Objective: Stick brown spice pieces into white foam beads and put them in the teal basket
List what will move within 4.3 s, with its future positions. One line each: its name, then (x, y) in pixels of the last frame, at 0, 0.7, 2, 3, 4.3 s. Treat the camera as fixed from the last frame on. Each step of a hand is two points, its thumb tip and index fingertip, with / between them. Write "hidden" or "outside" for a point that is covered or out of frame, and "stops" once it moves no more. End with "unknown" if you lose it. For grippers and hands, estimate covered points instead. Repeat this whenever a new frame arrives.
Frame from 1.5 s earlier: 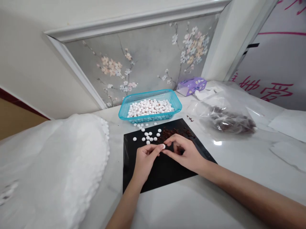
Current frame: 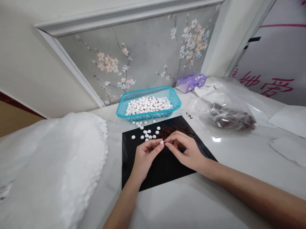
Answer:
left hand: (163, 145)/(163, 141) (163, 144)/(162, 141) (165, 146)/(166, 149) (162, 144)/(164, 147) (160, 142)/(164, 147)

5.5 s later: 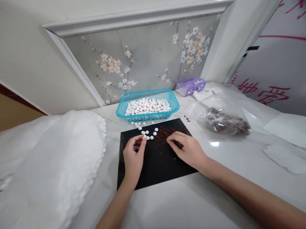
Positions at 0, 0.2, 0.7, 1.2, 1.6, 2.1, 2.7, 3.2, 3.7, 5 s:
white foam bead: (144, 137) (149, 140) (151, 141) (164, 147) (163, 146) (161, 144) (162, 146) (162, 146) (163, 148) (163, 150)
brown spice piece: hidden hidden (166, 140) (165, 143) (165, 145) (164, 146) (165, 147) (165, 147) (165, 149) hidden
left hand: (144, 139)/(143, 137) (151, 141)/(149, 141) (153, 141)/(150, 142) (166, 147)/(165, 147) (163, 146)/(163, 146) (162, 145)/(162, 142) (163, 147)/(164, 146) (162, 147)/(163, 146) (164, 149)/(165, 148) (163, 146)/(166, 154)
right hand: (171, 141)/(168, 143) (171, 141)/(169, 141) (170, 142)/(166, 141) (170, 146)/(164, 145) (168, 145)/(165, 147) (166, 147)/(168, 150) (166, 147)/(167, 150) (165, 147)/(169, 149) (166, 148)/(169, 151) (169, 153)/(163, 153)

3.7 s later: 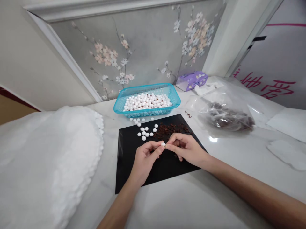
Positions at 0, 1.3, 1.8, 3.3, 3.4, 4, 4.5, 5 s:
left hand: (164, 147)/(165, 145) (163, 143)/(166, 152) (165, 145)/(165, 142) (165, 146)/(164, 147) (165, 146)/(164, 146) (165, 148)/(165, 148) (162, 143)/(165, 143) (162, 143)/(167, 145)
right hand: (166, 146)/(170, 149) (169, 150)/(164, 151) (167, 148)/(165, 145) (172, 145)/(167, 147) (172, 146)/(166, 148) (171, 151)/(167, 154) (172, 146)/(167, 143) (170, 147)/(165, 145)

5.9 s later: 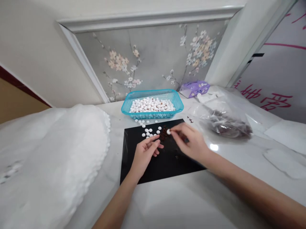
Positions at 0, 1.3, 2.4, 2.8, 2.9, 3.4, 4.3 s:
white foam bead: (143, 135) (166, 136) (170, 138) (170, 139) (170, 139) (172, 139) (173, 140)
left hand: (159, 140)/(160, 136) (167, 137)/(166, 133) (171, 138)/(171, 137) (172, 139)/(171, 138) (172, 139)/(172, 138) (173, 139)/(174, 139) (175, 141)/(175, 142)
right hand: (174, 131)/(171, 131) (179, 149)/(178, 150) (175, 138)/(173, 142) (175, 138)/(174, 142) (174, 138)/(174, 142) (175, 142)/(170, 137) (176, 143)/(171, 139)

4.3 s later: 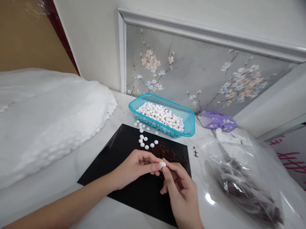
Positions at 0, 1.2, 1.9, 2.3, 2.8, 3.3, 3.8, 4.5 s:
white foam bead: (163, 164) (160, 168) (161, 168) (162, 166) (163, 165) (163, 166) (161, 166) (156, 156)
left hand: (163, 167)/(164, 168) (162, 160)/(159, 173) (163, 162)/(159, 174) (162, 161)/(161, 173) (161, 162)/(163, 167) (164, 167)/(164, 164) (164, 173)/(162, 162) (157, 156)/(158, 151)
right hand: (165, 170)/(161, 162) (161, 174)/(163, 172) (161, 172)/(163, 170) (162, 171)/(165, 166) (164, 172)/(165, 163) (163, 172)/(164, 164) (165, 173)/(164, 170) (167, 173)/(166, 177)

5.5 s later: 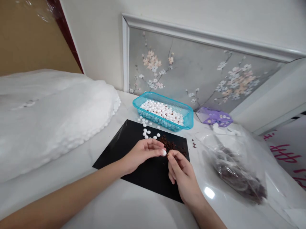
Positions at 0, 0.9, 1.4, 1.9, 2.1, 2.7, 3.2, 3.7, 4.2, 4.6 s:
white foam bead: (164, 153) (164, 153) (165, 154) (164, 153) (164, 154) (164, 153) (165, 154) (177, 120) hidden hidden
left hand: (165, 153)/(164, 148) (166, 153)/(162, 149) (166, 154)/(163, 151) (165, 154)/(161, 152) (165, 155)/(157, 154) (165, 148)/(161, 145) (166, 150)/(162, 148) (151, 136)/(148, 138) (151, 143)/(153, 139) (149, 142)/(151, 138)
right hand: (170, 155)/(168, 159) (170, 155)/(167, 159) (170, 155)/(168, 160) (169, 155)/(171, 162) (168, 156)/(170, 162) (164, 158)/(168, 154) (165, 158)/(168, 156) (177, 122)/(177, 120) (172, 152)/(174, 150) (171, 159)/(170, 161)

